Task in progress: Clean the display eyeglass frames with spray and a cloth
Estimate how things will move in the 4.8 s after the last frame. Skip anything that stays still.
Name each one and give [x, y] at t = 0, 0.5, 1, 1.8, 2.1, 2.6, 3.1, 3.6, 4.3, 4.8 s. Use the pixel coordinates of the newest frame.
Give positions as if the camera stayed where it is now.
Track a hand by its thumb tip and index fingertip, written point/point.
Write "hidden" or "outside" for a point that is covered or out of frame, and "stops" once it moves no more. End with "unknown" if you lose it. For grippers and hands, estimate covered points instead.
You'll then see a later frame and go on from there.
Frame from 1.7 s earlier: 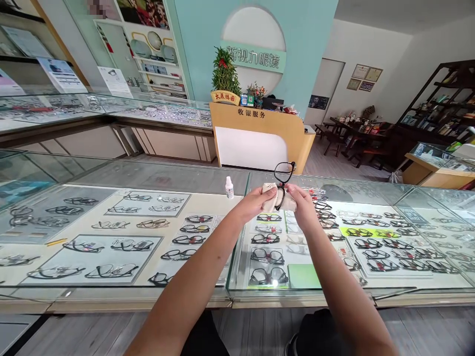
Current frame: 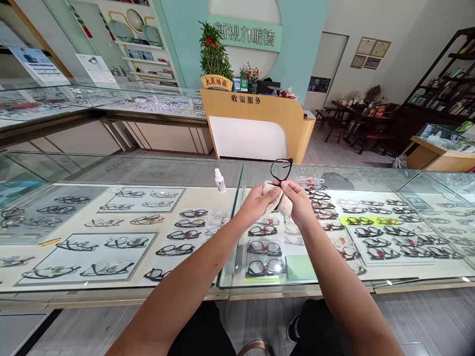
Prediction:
black eyeglasses with red tag: [280, 183] [282, 181] [281, 181] [279, 181] [280, 181] [278, 181] [275, 184] [278, 186] [281, 181] [271, 194]
cream cleaning cloth: [277, 199] [281, 198] [281, 198] [277, 198] [278, 198] [275, 197] [263, 194] [266, 199] [258, 177] [267, 188]
left hand: [282, 188]/[282, 187] [286, 201]/[284, 190] [283, 200]/[283, 192] [282, 188]/[281, 188] [279, 188]/[279, 192] [275, 182]/[275, 193] [275, 191]/[271, 193] [271, 182]/[268, 195] [256, 172]/[257, 175] [270, 183]/[268, 189]
right hand: [282, 183]/[278, 187] [286, 180]/[281, 183] [287, 180]/[281, 184] [283, 183]/[280, 185] [285, 181]/[282, 183] [282, 182]/[280, 184] [281, 188]/[270, 184] [282, 187]/[271, 182] [287, 182]/[285, 181] [271, 194]/[272, 197]

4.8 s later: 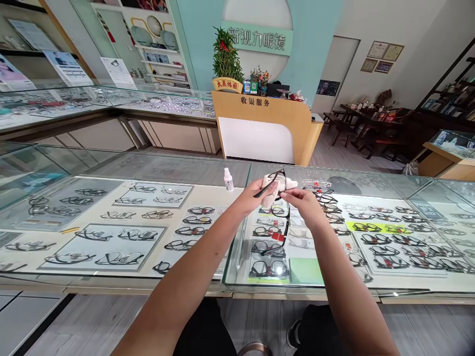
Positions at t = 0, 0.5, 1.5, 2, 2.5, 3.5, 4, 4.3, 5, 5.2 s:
black eyeglasses with red tag: [279, 194] [282, 196] [279, 197] [278, 196] [279, 196] [289, 185] [304, 175] [307, 173] [290, 177] [293, 173]
cream cleaning cloth: [275, 188] [276, 187] [272, 188] [272, 187] [273, 187] [264, 179] [263, 191] hidden hidden hidden
left hand: [279, 183]/[277, 189] [281, 192]/[276, 190] [276, 179]/[273, 187] [275, 177]/[275, 185] [278, 180]/[276, 186] [261, 168]/[263, 173] [264, 192]/[262, 198] [270, 198]/[267, 195] [281, 183]/[290, 182] [283, 165]/[290, 165]
right hand: [279, 195]/[280, 197] [284, 192]/[282, 199] [282, 193]/[278, 201] [281, 193]/[278, 200] [282, 193]/[279, 201] [296, 185]/[293, 187] [308, 176]/[304, 176] [312, 174]/[309, 175] [300, 177]/[297, 183] [310, 176]/[303, 179]

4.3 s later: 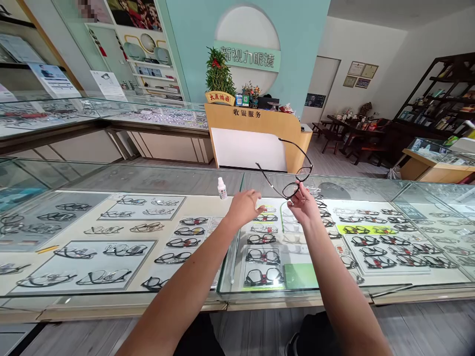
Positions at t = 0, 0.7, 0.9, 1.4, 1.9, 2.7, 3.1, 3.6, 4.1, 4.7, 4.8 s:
black eyeglasses with red tag: [296, 180] [280, 185] [282, 180] [310, 201] hidden hidden hidden hidden hidden [320, 168] [303, 171]
left hand: [262, 205]/[260, 202] [272, 190]/[280, 189] [272, 174]/[279, 173] [258, 181]/[266, 168] unknown
right hand: [300, 181]/[298, 182] [290, 184]/[287, 190] [297, 183]/[292, 186] [321, 229]/[306, 217] unknown

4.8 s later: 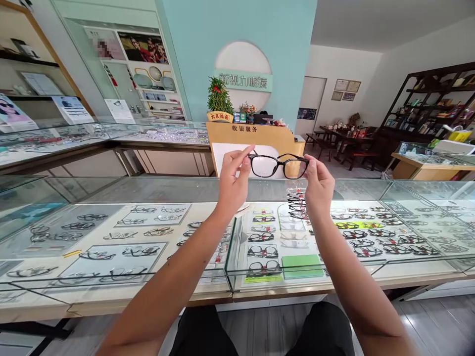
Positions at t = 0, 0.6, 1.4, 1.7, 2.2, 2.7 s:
black eyeglasses with red tag: [279, 165] [268, 189] [264, 201] [266, 209] [264, 215] [262, 246]
left hand: [250, 160]/[255, 147] [250, 180]/[253, 177] [253, 185]/[257, 193] [259, 190]/[262, 197] [261, 195]/[263, 203] [273, 219]/[270, 222]
right hand: [311, 160]/[303, 156] [287, 178]/[280, 181] [274, 193]/[271, 195] [268, 204]/[266, 206] [267, 207]/[265, 208] [268, 237]/[266, 241]

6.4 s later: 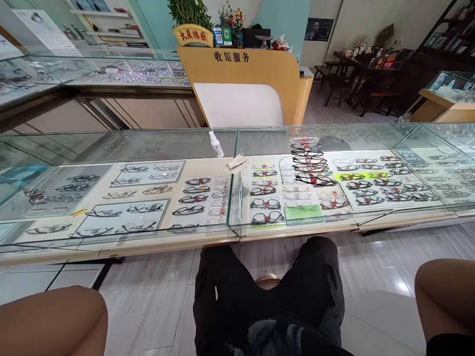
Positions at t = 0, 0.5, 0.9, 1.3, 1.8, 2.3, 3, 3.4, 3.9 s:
brown round eyeglasses: [310, 169] [310, 169] [310, 169] [310, 169] [307, 156] [248, 149] [257, 144] [259, 149] [271, 140]

